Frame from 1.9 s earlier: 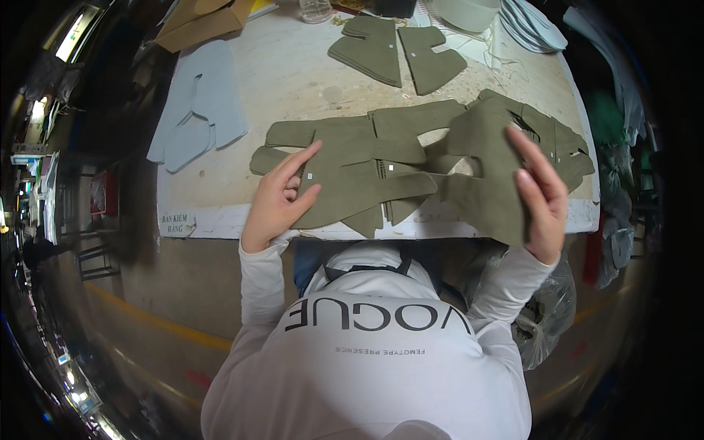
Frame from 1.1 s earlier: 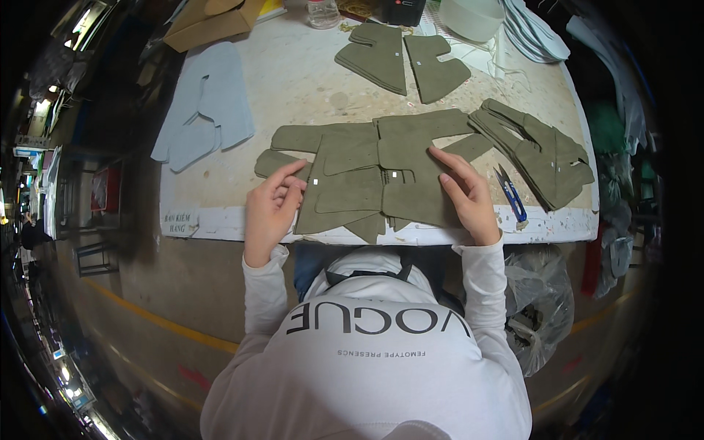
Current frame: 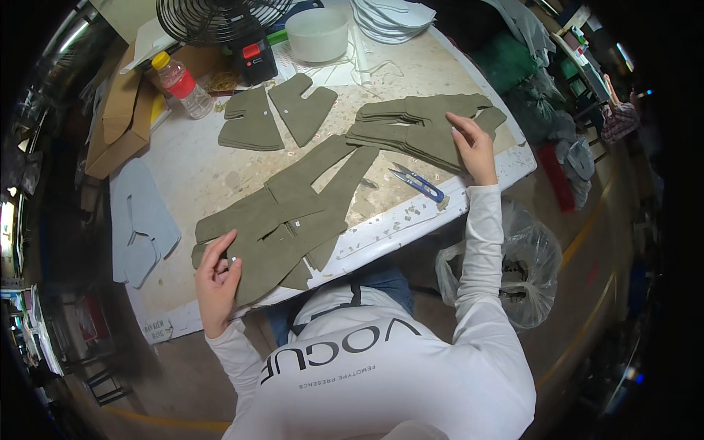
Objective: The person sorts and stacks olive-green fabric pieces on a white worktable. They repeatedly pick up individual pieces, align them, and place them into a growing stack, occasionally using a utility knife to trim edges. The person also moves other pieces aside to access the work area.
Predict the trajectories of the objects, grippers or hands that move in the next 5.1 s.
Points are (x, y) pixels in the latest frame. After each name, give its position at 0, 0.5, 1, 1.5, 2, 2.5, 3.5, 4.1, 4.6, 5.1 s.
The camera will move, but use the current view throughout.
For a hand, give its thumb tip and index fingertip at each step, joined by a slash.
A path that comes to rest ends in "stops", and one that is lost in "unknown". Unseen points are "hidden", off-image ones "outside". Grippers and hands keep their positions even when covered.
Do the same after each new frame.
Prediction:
pair of long olive fabric pieces: (435, 126) (421, 132) stops
pair of short olive fabric pieces: (259, 253) (376, 158) (481, 120) (464, 124) (475, 120) stops
long slotted olive fabric piece: hidden hidden hidden hidden (260, 234) (258, 231) (185, 236) (242, 241) (253, 245) (249, 248)
left hand: (238, 263)/(232, 233) (374, 176)/(349, 103) (470, 144)/(457, 103) (453, 160)/(458, 140) (230, 237)/(233, 222) (298, 287)/(293, 268) (146, 248)/(154, 238) (285, 272)/(288, 254) (303, 289)/(305, 275) (210, 246)/(197, 228)
right hand: (454, 130)/(450, 115) (441, 167)/(356, 151) (528, 107)/(498, 94) (473, 116)/(477, 95) (455, 127)/(452, 109) (335, 264)/(314, 249) (337, 217)/(326, 208) (329, 255)/(308, 243) (332, 277)/(307, 266) (348, 167)/(346, 148)

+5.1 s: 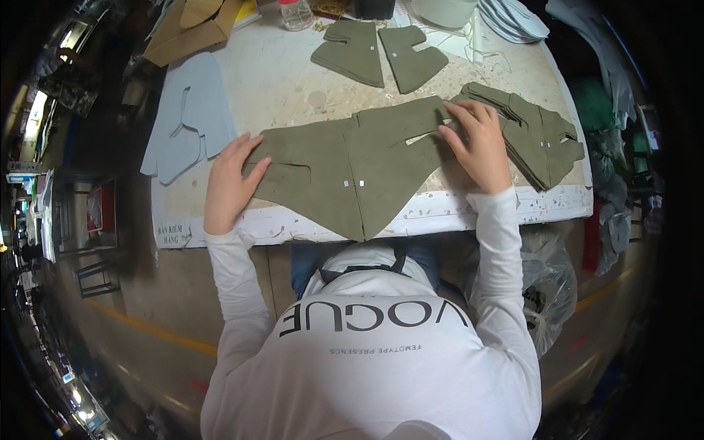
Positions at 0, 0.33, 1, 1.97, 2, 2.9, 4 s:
short notched olive fabric piece: (352, 52) (352, 52) (352, 52) (345, 49) (344, 49) (314, 170) (330, 191)
short notched olive fabric piece: (410, 58) (410, 58) (410, 58) (407, 62) (407, 61) (393, 133) (384, 181)
left hand: (266, 160)/(258, 138) (267, 161)/(255, 147) (312, 68)/(300, 55) (306, 27)/(315, 20) (293, 22)/(302, 15) (305, 189)/(294, 157) (324, 221)/(318, 193)
right hand: (440, 133)/(444, 114) (431, 123)/(441, 113) (432, 56)/(441, 49) (429, 63)/(439, 50) (429, 63)/(438, 47) (414, 163)/(413, 132) (401, 210)/(398, 178)

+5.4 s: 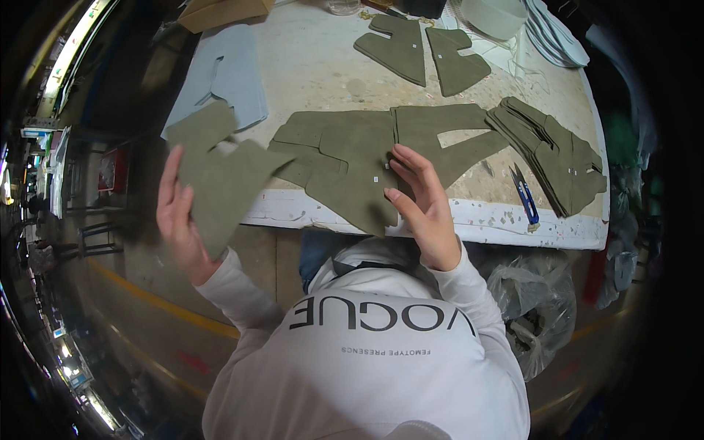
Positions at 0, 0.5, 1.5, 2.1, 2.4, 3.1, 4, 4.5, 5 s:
long slotted olive fabric piece: (350, 176) (366, 175) (437, 177) (544, 183) (464, 162) (433, 175) (560, 156) (554, 153) (554, 153)
long slotted olive fabric piece: (357, 179) (369, 178) (430, 181) (539, 185) (460, 164) (426, 178) (546, 153) hidden hidden
short notched olive fabric piece: (220, 181) (170, 218) (367, 176) (352, 176) (350, 168) (358, 176) (355, 160) (605, 189) (588, 185)
short notched olive fabric piece: (222, 185) (173, 220) (358, 180) (349, 178) (349, 170) (350, 178) (327, 159) (591, 180) (580, 181)
left hand: (189, 188)/(182, 148) (144, 229)/(133, 195) (332, 179)/(340, 140) (315, 171)/(312, 149) (313, 175)/(313, 160) (333, 172)/(339, 142) (304, 150)/(311, 105) (578, 182)/(593, 137) (565, 184)/(569, 149)
right hand: (391, 195)/(399, 148) (411, 186)/(401, 143) (462, 185)/(462, 153) (568, 190)/(564, 135) (495, 173)/(486, 117) (458, 178)/(450, 148) (567, 172)/(572, 161) (615, 218)/(588, 158) (620, 181)/(610, 161)

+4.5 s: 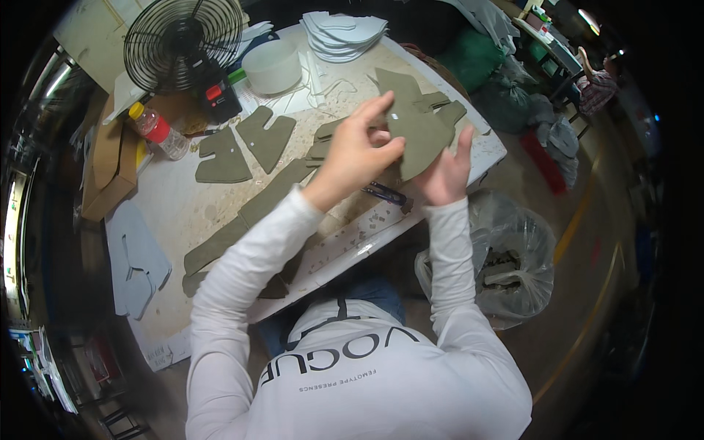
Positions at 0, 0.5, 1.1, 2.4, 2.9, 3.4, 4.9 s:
short notched olive fabric piece: (418, 123) (439, 125) (437, 125) (427, 121) stops
short notched olive fabric piece: (418, 125) (438, 128) (437, 127) hidden hidden hidden hidden
long slotted olive fabric piece: hidden (231, 253) (231, 253) (231, 253) (231, 257) (261, 254) (228, 274)
long slotted olive fabric piece: (279, 211) (279, 211) (279, 211) (279, 211) (276, 220) (283, 251) (300, 184)
left hand: (400, 141)/(388, 93) (423, 144)/(408, 113) (428, 149)/(421, 120) (280, 301)/(275, 289) (289, 292)/(280, 278) (248, 268)/(230, 236) (259, 300)/(210, 271)
right hand: (471, 127)/(409, 110) (469, 90)/(454, 84) (444, 121)/(457, 107) (322, 254)/(311, 243) (303, 266)/(294, 260) (288, 258)/(275, 239) (302, 175)/(302, 130)

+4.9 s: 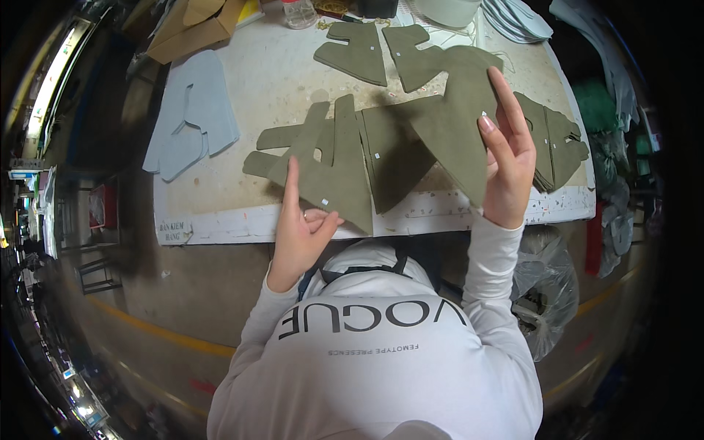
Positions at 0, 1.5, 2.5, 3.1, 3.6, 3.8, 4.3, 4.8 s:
long slotted olive fabric piece: (330, 176) (328, 184) (328, 184) (328, 184) (328, 184) (311, 163) (314, 156) (315, 159)
long slotted olive fabric piece: (456, 126) (395, 162) (395, 162) (395, 162) (395, 162) (403, 169) stops
short notched olive fabric piece: (354, 52) (354, 52) (362, 52) (192, 143) (335, 139) (381, 173) (387, 167) (391, 172)
short notched olive fabric piece: (411, 55) (411, 55) (409, 53) (324, 132) (410, 164) (414, 169) stops
left hand: (333, 216)/(289, 160) (291, 130)/(289, 110) (342, 53)/(344, 41) (172, 142)/(168, 131) (312, 166)/(304, 118) (367, 189)/(375, 153) (369, 194)/(372, 156) (372, 197)/(380, 160)
right hand: (480, 123)/(489, 80) (464, 85)/(471, 76) (416, 67)/(415, 41) (366, 146)/(345, 99) (448, 151)/(438, 133) (462, 152)/(449, 138) (434, 157)/(448, 123) (444, 174)/(457, 139)

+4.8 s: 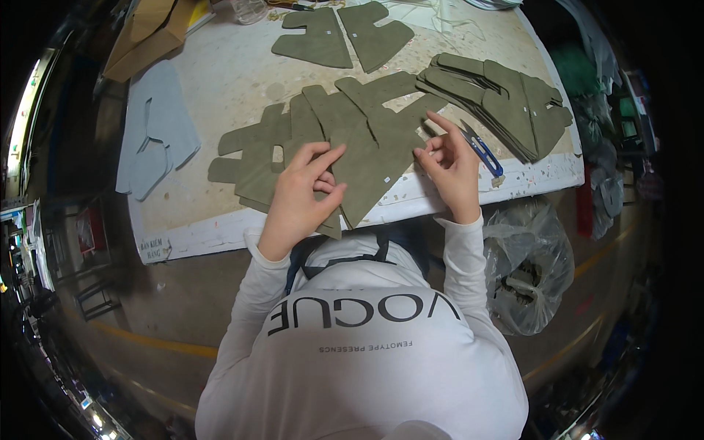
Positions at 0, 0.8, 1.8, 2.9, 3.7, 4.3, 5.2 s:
long slotted olive fabric piece: (273, 159) (284, 172) (293, 178) (304, 164) (288, 185) (264, 187) (305, 166)
long slotted olive fabric piece: (372, 152) (352, 133) (359, 151) (311, 158) (302, 182) (278, 188) (304, 170)
short notched olive fabric piece: (357, 159) (339, 149) (352, 158) (428, 155) (398, 151) (384, 159) (391, 155)
short notched olive fabric piece: (380, 154) (348, 142) (354, 159) (429, 153) (367, 157) (378, 157) (392, 152)
left hand: (342, 188)/(345, 148) (252, 181)/(237, 174) (263, 197)/(244, 181) (269, 151)/(274, 109) (257, 193)/(257, 177) (245, 190)/(243, 154) (277, 184)/(280, 134)
right hand: (417, 154)/(427, 115) (325, 205)/(339, 187) (383, 170)/(391, 151) (455, 163)/(462, 135) (443, 162)/(424, 89) (416, 161)/(406, 126) (428, 195)/(428, 160)

